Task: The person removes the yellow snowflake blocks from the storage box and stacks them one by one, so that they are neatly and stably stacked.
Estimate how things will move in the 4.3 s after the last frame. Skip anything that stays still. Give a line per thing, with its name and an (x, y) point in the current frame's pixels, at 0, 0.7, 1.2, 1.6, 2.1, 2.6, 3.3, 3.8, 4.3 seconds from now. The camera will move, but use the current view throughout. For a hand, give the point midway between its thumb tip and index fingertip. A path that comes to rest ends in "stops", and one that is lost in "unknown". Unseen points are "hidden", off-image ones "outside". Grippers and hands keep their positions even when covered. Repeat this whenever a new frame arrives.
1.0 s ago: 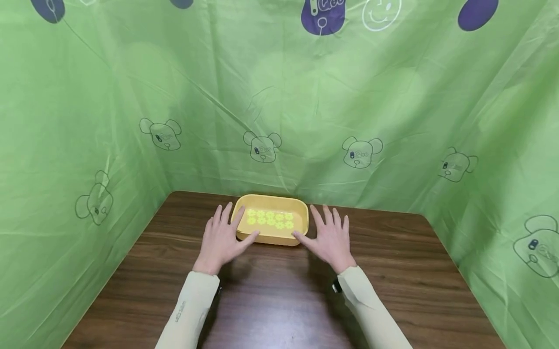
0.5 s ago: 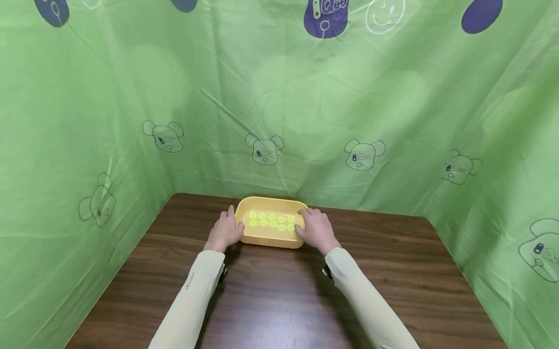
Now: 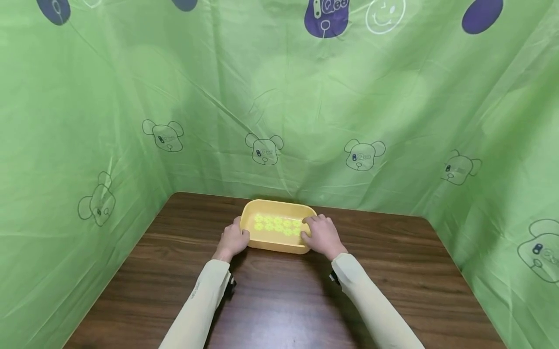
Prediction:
yellow plastic storage box: (279, 227) (289, 241) (288, 241) (289, 241) (282, 241) (276, 241) stops
yellow snowflake block: (296, 233) hidden hidden hidden (321, 223) (347, 248) (345, 251) stops
left hand: (240, 223) (248, 246) (248, 241) (248, 238) (239, 238) (233, 238) stops
right hand: (302, 229) (308, 246) (307, 247) (302, 248) (318, 222) (348, 247) (343, 253) stops

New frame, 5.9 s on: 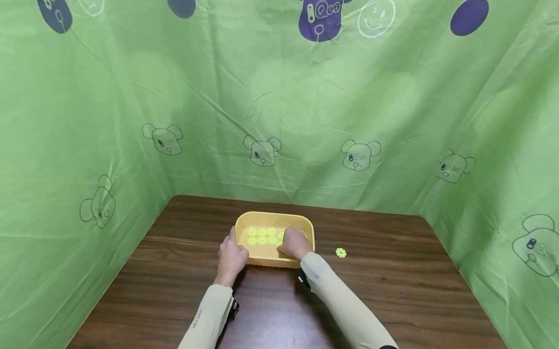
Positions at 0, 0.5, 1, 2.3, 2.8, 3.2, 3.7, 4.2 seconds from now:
yellow snowflake block: (280, 244) (282, 245) (281, 246) (325, 222) (341, 246) (341, 251) stops
right hand: (282, 249) (283, 251) (283, 250) (324, 220) (341, 244) (342, 252) stops

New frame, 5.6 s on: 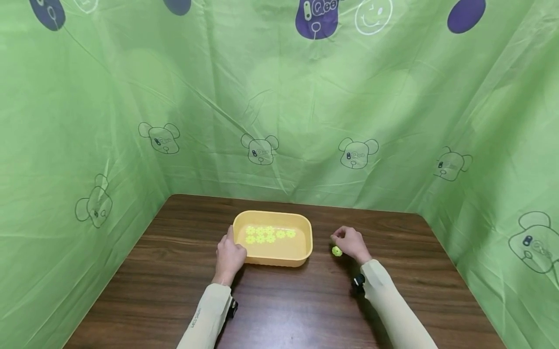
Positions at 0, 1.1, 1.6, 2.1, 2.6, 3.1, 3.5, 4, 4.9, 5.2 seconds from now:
yellow snowflake block: (271, 238) (269, 240) (270, 240) (271, 242) (274, 243) (276, 242) (289, 224) (329, 232) (337, 249) (338, 250)
right hand: (333, 239) (273, 244) (276, 245) (273, 246) (276, 247) (277, 240) (290, 224) (329, 230) (338, 248) (339, 249)

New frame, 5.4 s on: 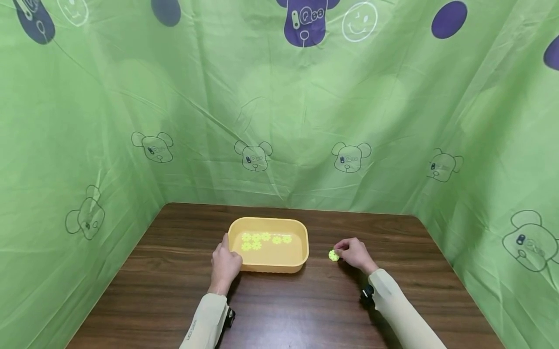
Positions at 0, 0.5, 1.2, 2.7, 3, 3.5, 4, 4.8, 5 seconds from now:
right hand: (336, 254) (335, 254) (336, 255) (281, 224) (275, 231) (280, 245) (279, 245) stops

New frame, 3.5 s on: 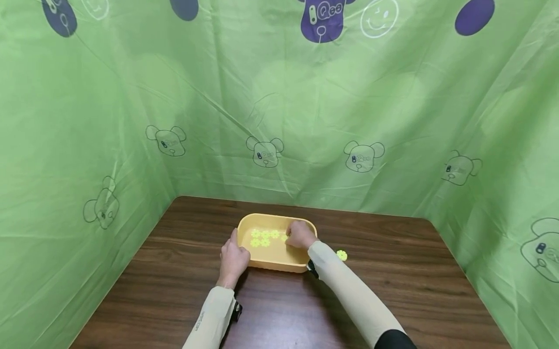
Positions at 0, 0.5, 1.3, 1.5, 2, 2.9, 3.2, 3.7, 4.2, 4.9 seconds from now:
yellow snowflake block: (285, 238) (284, 238) (283, 243) (284, 245) (308, 215) (341, 250) stops
right hand: (289, 243) (288, 243) (283, 246) (284, 244) (310, 215) (341, 249) stops

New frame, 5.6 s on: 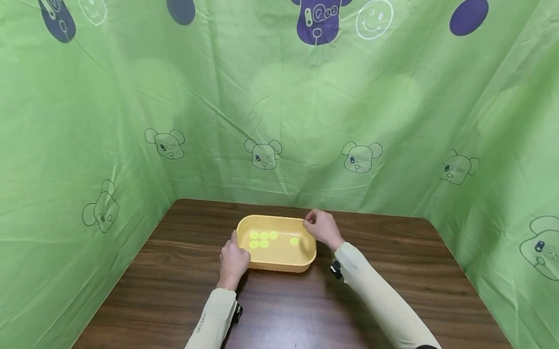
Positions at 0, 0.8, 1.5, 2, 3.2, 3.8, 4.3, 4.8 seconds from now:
yellow snowflake block: (294, 240) (293, 241) (292, 242) (291, 242) (333, 232) (341, 252) stops
right hand: (305, 223) (295, 241) (295, 241) (293, 242) (332, 229) (341, 251) stops

